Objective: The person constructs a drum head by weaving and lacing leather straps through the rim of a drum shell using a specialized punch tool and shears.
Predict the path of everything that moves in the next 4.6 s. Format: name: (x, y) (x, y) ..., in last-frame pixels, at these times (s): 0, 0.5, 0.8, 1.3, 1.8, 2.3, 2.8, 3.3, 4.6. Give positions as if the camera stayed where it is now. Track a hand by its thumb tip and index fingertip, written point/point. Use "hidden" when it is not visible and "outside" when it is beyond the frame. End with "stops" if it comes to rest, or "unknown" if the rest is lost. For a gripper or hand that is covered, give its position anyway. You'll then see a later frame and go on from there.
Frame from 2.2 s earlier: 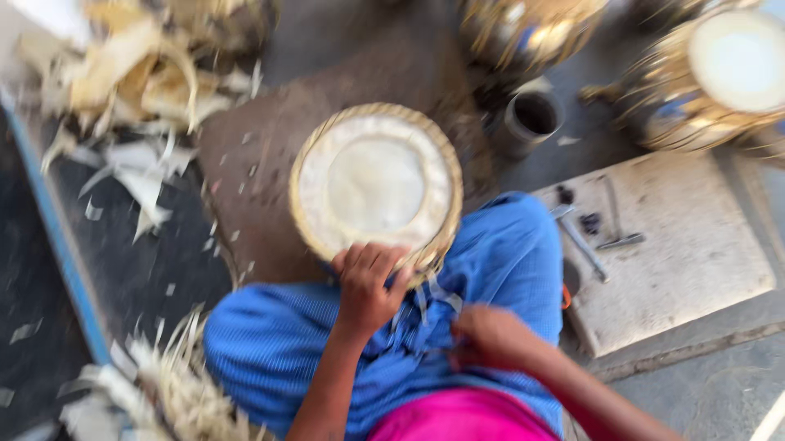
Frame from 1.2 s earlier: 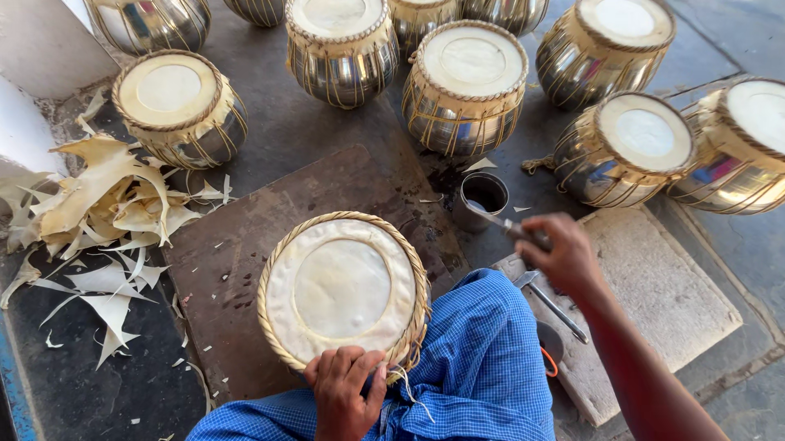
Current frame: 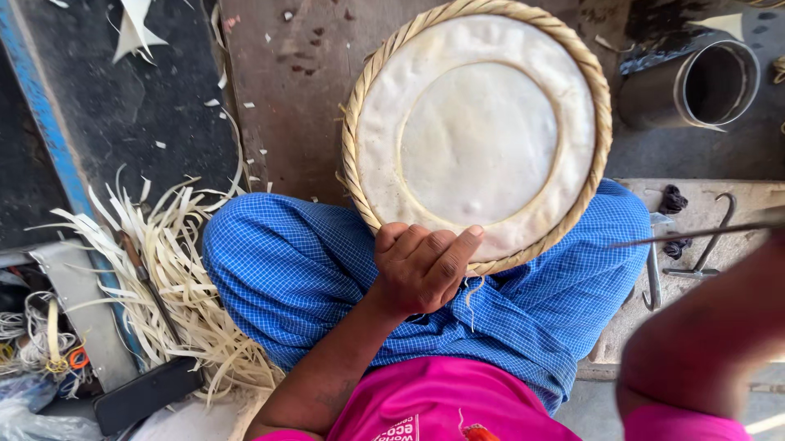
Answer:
tabla drum with white head and braided rim: (476, 135) (454, 124) (460, 118) (476, 133) (479, 158) (488, 172) (483, 178) (486, 146) (502, 142)
wooden-handled awl: (748, 224) (527, 214) (555, 235) (524, 233) (504, 231) (500, 266) (507, 208) (529, 187) (529, 187)
thin cream leather lacing strap: hidden hidden hidden hidden hidden hidden hidden (463, 250) (452, 238)
left hand: (465, 245)/(477, 226) (464, 254)/(476, 232) (447, 245)/(463, 218) (445, 235)/(450, 210) (448, 216)/(451, 193) (449, 215)/(453, 197) (454, 215)/(453, 194) (465, 265)/(452, 260) (456, 245)/(454, 246)
right hand: (757, 138)/(771, 119) (574, 232)/(605, 183) (492, 258)/(476, 271) (468, 177)/(470, 207) (560, 115)/(523, 122) (544, 163)/(529, 198) (558, 131)/(551, 104) (448, 267)/(449, 250) (452, 270)/(459, 261)

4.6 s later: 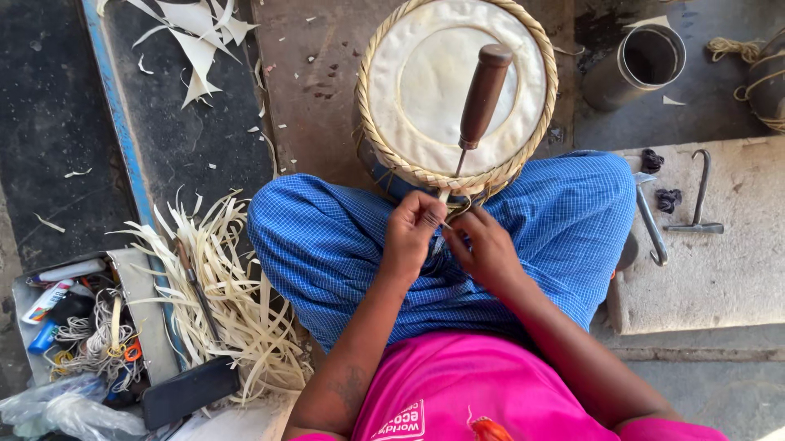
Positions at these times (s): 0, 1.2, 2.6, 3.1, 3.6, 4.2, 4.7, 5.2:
wooden-handled awl: (478, 108) (478, 108) (459, 120) stops
left hand: (444, 206)/(444, 211) (450, 218)/(451, 210) (451, 203)/(444, 206) (454, 204)/(447, 204) (450, 204)/(447, 202) (451, 201)/(446, 199) (447, 204)/(447, 202) (450, 197)/(421, 197)
right hand: (446, 237)/(451, 229) (461, 218)/(465, 212) (442, 40)/(435, 38) (440, 39)/(433, 37) (441, 41)/(434, 39) (442, 42)/(435, 42) (450, 44)/(444, 43) (450, 46)/(443, 44)

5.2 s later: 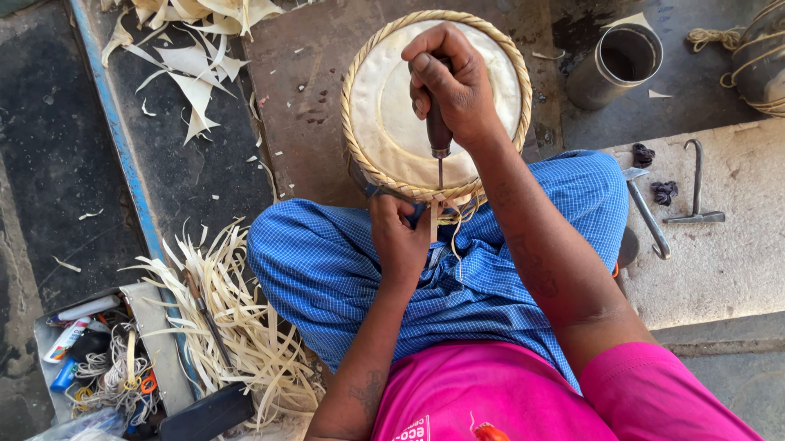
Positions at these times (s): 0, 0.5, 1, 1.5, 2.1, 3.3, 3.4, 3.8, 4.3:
tabla drum with white head and braided rim: (435, 110) (440, 94) (436, 95) (447, 119) (438, 122) (449, 122) (448, 124) (448, 128) (452, 130)
wooden-handled awl: (439, 129) (443, 104) (437, 96) outside (493, 320) stops
thin cream leather lacing strap: (434, 220) (440, 215) (447, 210) (447, 210) (447, 210) (497, 189) (496, 187) (498, 161) hidden
left hand: (439, 205)/(411, 207) (444, 196)/(455, 181) (450, 186)/(464, 170) (449, 216)/(470, 200) (452, 211)/(446, 185) (459, 213)/(452, 199) (459, 213)/(452, 199) (459, 211)/(450, 198) (292, 109)/(235, 80)
right hand: (418, 60)/(412, 59) (429, 90)/(471, 28) (435, 48)/(434, 3) outside (480, 231)/(476, 210) (463, 181)/(469, 177) (463, 182)/(468, 177) (558, 118)/(552, 114) (578, 183)/(573, 192)

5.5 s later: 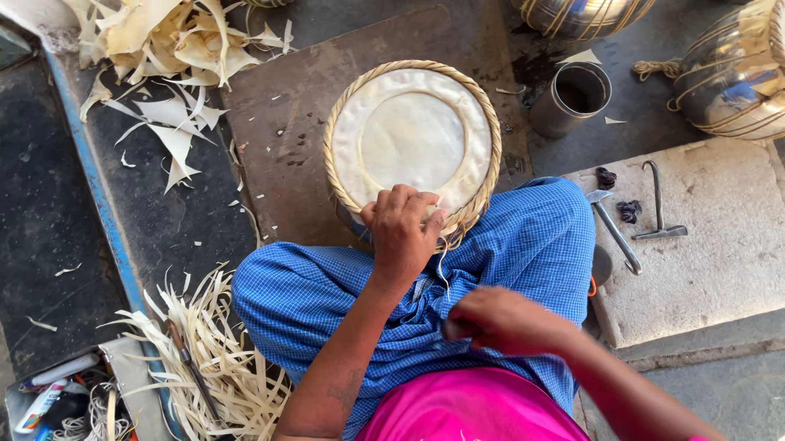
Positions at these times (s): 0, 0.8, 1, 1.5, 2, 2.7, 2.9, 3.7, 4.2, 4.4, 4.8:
tabla drum with white head and braided rim: (412, 152) (407, 145) (404, 146) (416, 148) (406, 144) (409, 126) (407, 134) (431, 143) (423, 145) (426, 143) (430, 150)
wooden-handled awl: (464, 328) (603, 81) (663, 45) (591, 143) (458, 154) (416, 157) (402, 158) (434, 167) stops
thin cream leather lacing strap: hidden hidden hidden hidden hidden hidden hidden (438, 255) (448, 247) (454, 247) (448, 242)
left hand: (445, 213)/(436, 199) (428, 195)/(419, 200) (423, 197)/(413, 199) (423, 209)/(412, 214) (419, 212)/(415, 205) (412, 204)/(408, 200) (417, 195)/(409, 198) (421, 246)/(423, 218) (430, 235)/(419, 214) (432, 236)/(419, 217) (427, 239)/(415, 212)
right hand: (474, 347)/(455, 320) (592, 86)/(612, 64) (645, 42)/(694, 10) (622, 84)/(626, 53) (466, 116)/(475, 99) (362, 134)/(381, 163) (423, 87)/(422, 138) (456, 244)/(465, 242) (474, 262)/(466, 259) (465, 255)/(461, 260) (467, 256)/(453, 252)

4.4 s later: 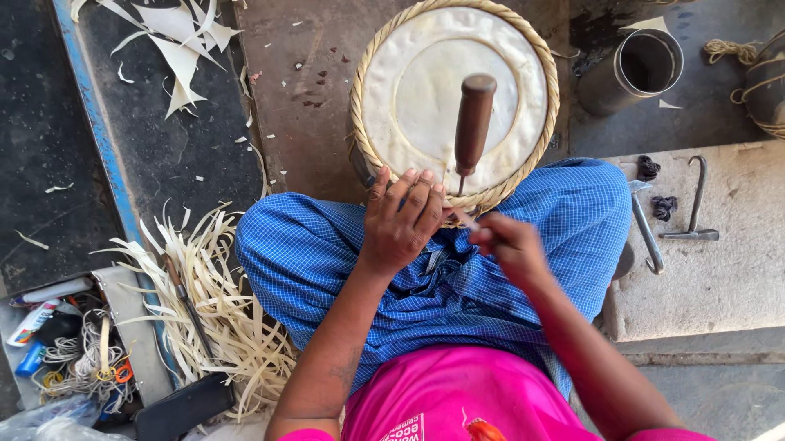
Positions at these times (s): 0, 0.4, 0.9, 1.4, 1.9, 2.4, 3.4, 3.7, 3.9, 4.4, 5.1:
wooden-handled awl: (471, 130) (471, 130) (471, 130) (471, 130) (471, 130) (471, 130) (461, 149) (461, 149) (463, 149) (474, 146) (487, 118)
thin cream leather lacing strap: (466, 220) (459, 215) (448, 224) (440, 236) (443, 239) (442, 227) (434, 229) (437, 230) (436, 228) (439, 225) hidden
left hand: (447, 208)/(437, 187) (441, 211)/(433, 181) (435, 217)/(420, 197) (437, 231)/(439, 233) (450, 246)/(451, 236) (440, 223)/(442, 219) (433, 221)/(434, 218) (442, 223)/(440, 219) (446, 223)/(437, 219) (441, 217)/(436, 214) (453, 219)/(475, 211)
right hand: (477, 230)/(472, 235) (477, 230)/(463, 225) (464, 256)/(449, 246) (463, 244)/(458, 250) (460, 247)/(460, 237) (446, 230)/(457, 223) (436, 118)/(445, 75) (437, 120)/(445, 77) (444, 118)/(447, 75) (464, 120)/(459, 70) (512, 71)/(481, 71)

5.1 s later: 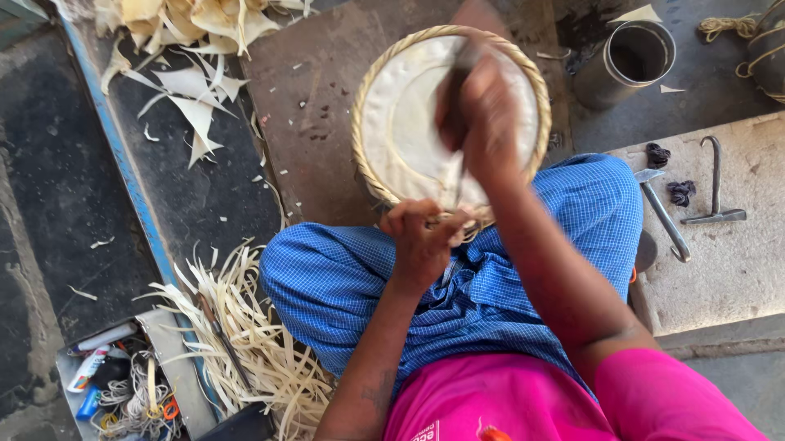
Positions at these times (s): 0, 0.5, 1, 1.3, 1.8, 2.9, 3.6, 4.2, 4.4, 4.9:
tabla drum with white head and braided rim: (449, 123) (443, 119) (449, 125) (450, 132) (438, 132) (442, 122) (436, 121) stops
wooden-handled awl: (459, 129) (462, 303) (492, 303) (492, 303) (492, 303) (538, 199) (513, 246) (534, 261) (525, 264) (508, 271)
thin cream leather lacing strap: hidden hidden (492, 188) (489, 231) (493, 173) (484, 163) stops
left hand: (450, 226)/(470, 216) (447, 220)/(437, 201) (452, 225)/(442, 203) (458, 227)/(445, 214) (449, 230)/(436, 211) (422, 208)/(422, 205) (463, 231)/(444, 206) (463, 229)/(445, 219) stops
right hand: (478, 80)/(453, 82) (464, 317)/(447, 297) (471, 190)/(475, 185) (456, 214)/(456, 203) (573, 156)/(561, 176) (599, 187)/(622, 163) (536, 278)/(560, 260) (544, 292)/(522, 245) (531, 293)/(518, 247) (511, 290)/(511, 252)

